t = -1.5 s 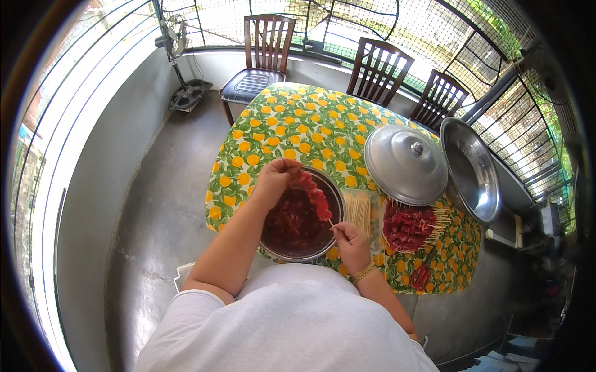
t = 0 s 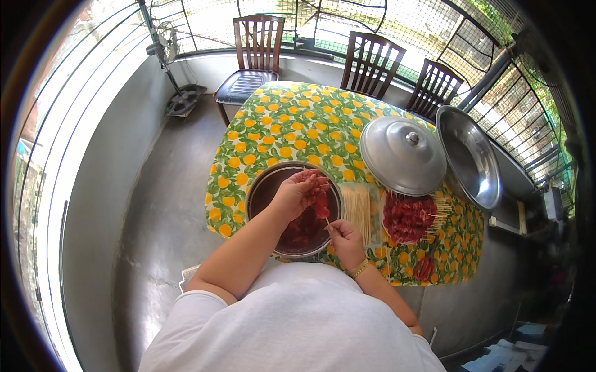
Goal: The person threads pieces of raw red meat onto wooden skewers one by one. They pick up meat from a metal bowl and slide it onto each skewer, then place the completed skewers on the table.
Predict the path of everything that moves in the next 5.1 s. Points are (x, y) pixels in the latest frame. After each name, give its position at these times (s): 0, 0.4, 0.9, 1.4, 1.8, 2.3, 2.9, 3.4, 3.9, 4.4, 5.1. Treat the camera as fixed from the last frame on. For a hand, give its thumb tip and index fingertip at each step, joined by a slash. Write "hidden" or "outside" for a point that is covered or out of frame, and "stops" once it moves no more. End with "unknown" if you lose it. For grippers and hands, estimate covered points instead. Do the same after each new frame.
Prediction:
wooden skewer with red meat: (320, 198) (325, 194) (324, 196) (311, 206) (317, 204) (310, 209) (311, 204) (310, 202) (310, 201) (309, 202) (305, 203)
piece of raw red meat: hidden hidden (296, 216) (288, 186) (287, 188) (288, 185) (290, 182) (294, 175) (297, 175) (297, 176) (292, 177)
left hand: (312, 173)/(318, 171) (321, 198)/(320, 196) (298, 222)/(298, 219) (290, 179)/(294, 183) (287, 182)/(290, 179) (285, 174)/(289, 175) (291, 175)/(295, 178) (293, 172)/(296, 174) (293, 172)/(296, 171) (292, 170)/(294, 170) (287, 170)/(291, 170)

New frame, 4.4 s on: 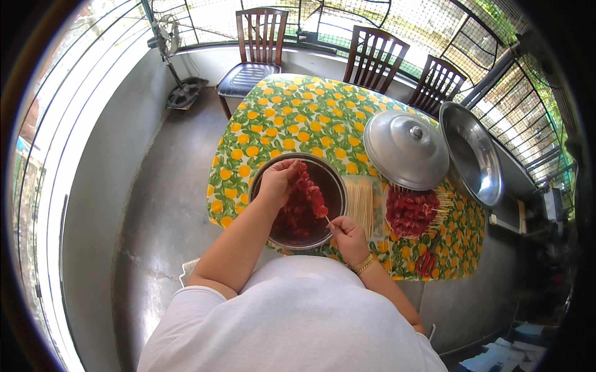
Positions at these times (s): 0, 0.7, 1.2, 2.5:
piece of raw red meat: (301, 167) (296, 169) (296, 179) (289, 175)
left hand: (296, 162)/(298, 162) (291, 162)/(295, 162) (293, 172)/(296, 171) (284, 170)/(286, 171)
right hand: (331, 225)/(328, 228) (326, 225)/(325, 226) (325, 227)/(324, 227) (338, 216)/(337, 217)

